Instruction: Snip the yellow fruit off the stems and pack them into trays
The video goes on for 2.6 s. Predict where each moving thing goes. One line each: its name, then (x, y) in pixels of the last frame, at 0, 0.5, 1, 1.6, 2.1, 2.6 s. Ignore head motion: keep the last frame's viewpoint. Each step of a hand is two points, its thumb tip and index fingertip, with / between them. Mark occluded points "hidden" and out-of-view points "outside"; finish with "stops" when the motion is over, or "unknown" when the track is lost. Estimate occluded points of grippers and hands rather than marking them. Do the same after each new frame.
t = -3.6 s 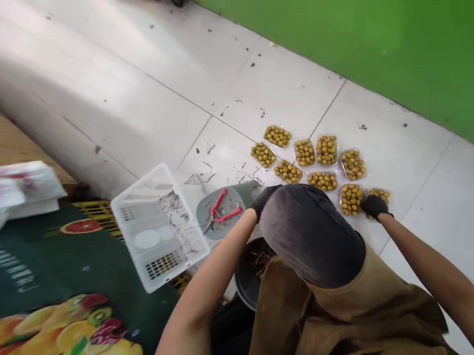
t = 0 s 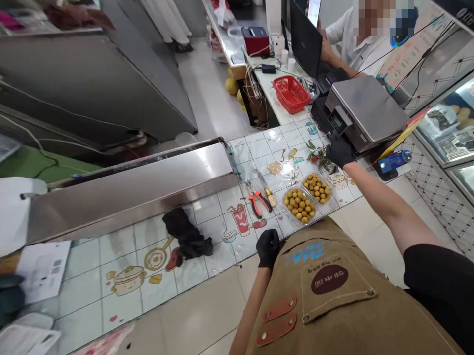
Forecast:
clear tray of yellow fruit: (317, 188) (317, 188) (317, 188) (316, 190) (341, 154) (374, 108)
right hand: (324, 146)/(327, 134) (322, 144)/(328, 133) (322, 145)/(325, 138) (329, 194)/(325, 192) unknown

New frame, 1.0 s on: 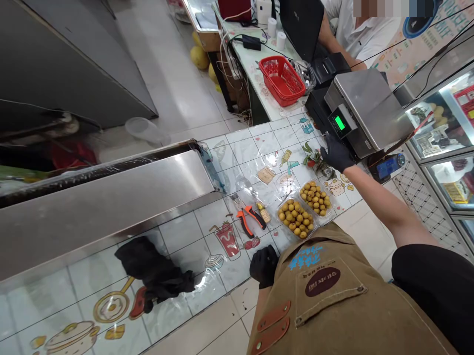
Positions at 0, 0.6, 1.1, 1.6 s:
clear tray of yellow fruit: (315, 198) (316, 199) (346, 163) (387, 114)
right hand: (323, 149)/(326, 140) (330, 204)/(324, 200) unknown

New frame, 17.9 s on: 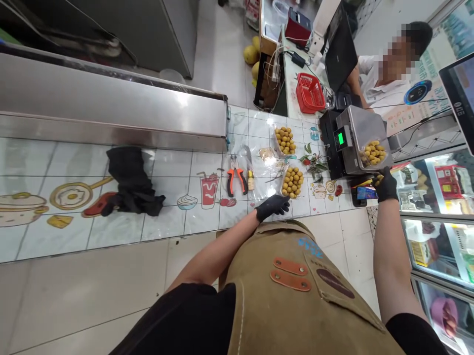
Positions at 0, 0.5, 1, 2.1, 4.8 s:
left hand: (294, 195)/(288, 206) (288, 197)/(283, 206) (285, 200)/(280, 208) (302, 188)/(305, 197) (256, 163)/(245, 150)

